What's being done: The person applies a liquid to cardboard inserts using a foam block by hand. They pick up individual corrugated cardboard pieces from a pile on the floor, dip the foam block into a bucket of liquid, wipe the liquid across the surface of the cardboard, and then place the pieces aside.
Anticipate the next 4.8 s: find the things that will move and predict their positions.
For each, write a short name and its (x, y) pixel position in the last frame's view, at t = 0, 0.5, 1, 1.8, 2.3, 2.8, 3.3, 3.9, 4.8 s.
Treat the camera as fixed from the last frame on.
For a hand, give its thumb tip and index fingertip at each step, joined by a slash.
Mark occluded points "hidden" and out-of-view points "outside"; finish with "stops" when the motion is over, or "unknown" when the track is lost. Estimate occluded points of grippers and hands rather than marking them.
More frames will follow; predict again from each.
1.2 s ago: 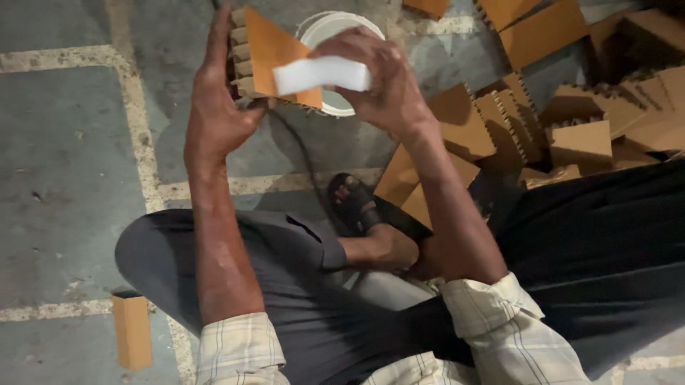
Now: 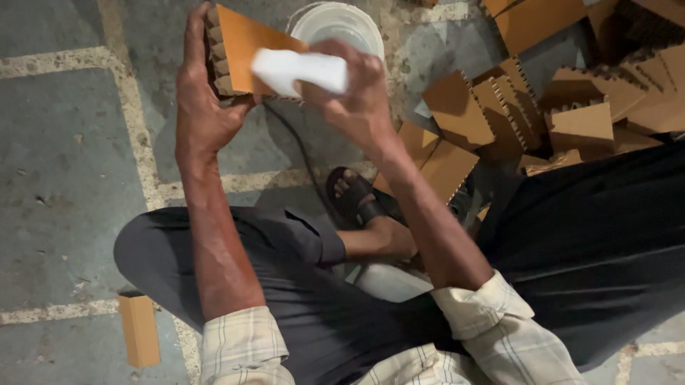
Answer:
white foam block: (301, 72) (321, 85) (328, 28) (319, 36) (246, 34) (325, 66) (335, 82) (290, 18) (277, 35)
left hand: (270, 86)/(209, 12) (265, 85)/(201, 17) (260, 83)/(195, 15) (254, 76)/(194, 14) (256, 70)/(210, 14) (250, 70)/(200, 13) (250, 73)/(191, 14) (251, 69)/(198, 19) (262, 74)/(193, 9)
right hand: (303, 85)/(309, 54) (327, 92)/(321, 69) (328, 42)/(339, 16) (326, 53)/(331, 32) (268, 31)/(286, 12) (332, 70)/(337, 47) (342, 84)/(332, 69) (294, 23)/outside (281, 47)/(281, 6)

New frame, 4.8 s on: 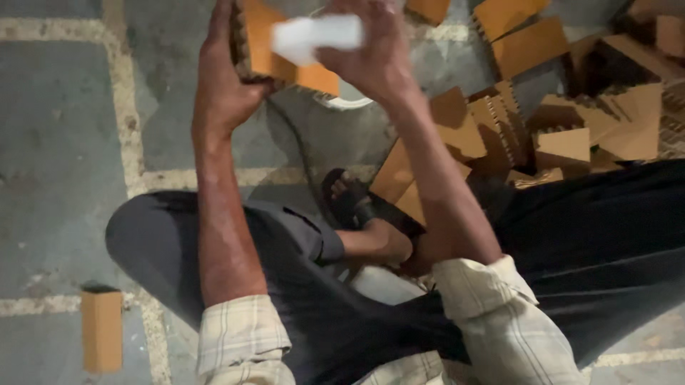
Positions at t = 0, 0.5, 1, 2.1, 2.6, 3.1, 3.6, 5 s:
white foam block: (317, 36) outside outside hidden outside outside outside outside
brown honeycomb cardboard piece: (285, 48) (309, 34) outside outside stops
brown honeycomb cardboard piece: (458, 122) (458, 122) (458, 122) (458, 122) (455, 132) (480, 95) (256, 66) (173, 45)
left hand: (293, 70)/outside (297, 70)/outside outside (425, 113)/(397, 84) (459, 110)/(418, 96) (487, 103)/(454, 60) (253, 81)/(206, 52) (203, 66)/(175, 81)
right hand: (318, 48)/(327, 11) outside outside outside outside outside outside outside

